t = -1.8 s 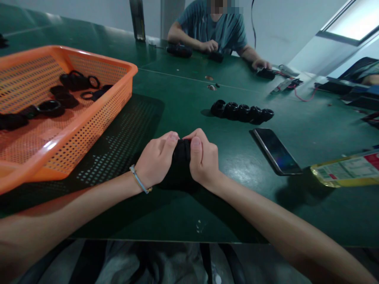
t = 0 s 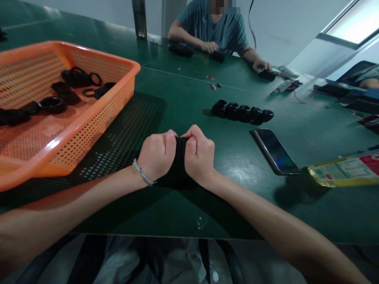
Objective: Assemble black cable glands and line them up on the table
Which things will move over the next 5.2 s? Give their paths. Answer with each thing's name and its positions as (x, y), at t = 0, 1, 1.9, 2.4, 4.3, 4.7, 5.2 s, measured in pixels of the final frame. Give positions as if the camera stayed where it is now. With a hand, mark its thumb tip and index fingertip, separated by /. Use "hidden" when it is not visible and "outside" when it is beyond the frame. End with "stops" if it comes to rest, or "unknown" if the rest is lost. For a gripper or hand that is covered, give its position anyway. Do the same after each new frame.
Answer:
assembled black cable gland: (181, 148) (185, 140) (241, 124) (261, 118) (260, 121) stops
black threaded gland body: hidden hidden hidden hidden hidden (97, 135) (88, 132)
left hand: (172, 131)/(178, 147) (179, 129)/(177, 135) (175, 139)/(175, 129) (176, 144)/(176, 134) unknown
right hand: (190, 138)/(185, 147) (186, 129)/(184, 139) (217, 117)/(227, 112) (245, 120)/(255, 116) (88, 76)/(76, 64) (104, 109)/(87, 97) (86, 145)/(86, 135)

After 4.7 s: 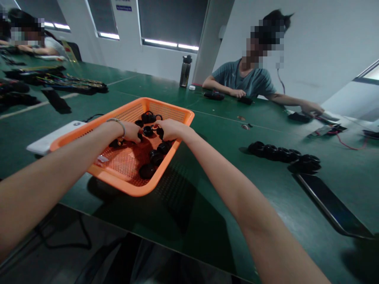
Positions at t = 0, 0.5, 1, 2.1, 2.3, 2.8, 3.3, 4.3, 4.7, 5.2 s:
black gland cap nut: (140, 136) (142, 138) (141, 125) (211, 166) (209, 166) (211, 166) (210, 171) (215, 172) (217, 174) (216, 175)
black threaded gland body: (156, 157) (150, 154) (151, 123) (233, 168) (232, 169) (233, 171) (225, 174) (226, 175) stops
left hand: (139, 139)/(141, 143) (142, 142)/(142, 145) (141, 132)/(142, 131) (213, 173)/(213, 161) (213, 173)/(212, 160) (217, 174)/(214, 163) (214, 177)/(214, 167) (219, 180)/(219, 167) (221, 183)/(221, 169) (220, 184)/(222, 169)
right hand: (165, 139)/(154, 129) (153, 164)/(151, 156) (144, 133)/(144, 115) (228, 176)/(233, 162) (227, 177)/(233, 159) (232, 179)/(229, 165) (231, 181)/(232, 169) (233, 182)/(232, 170) (232, 185)/(231, 172) (231, 185)/(226, 172)

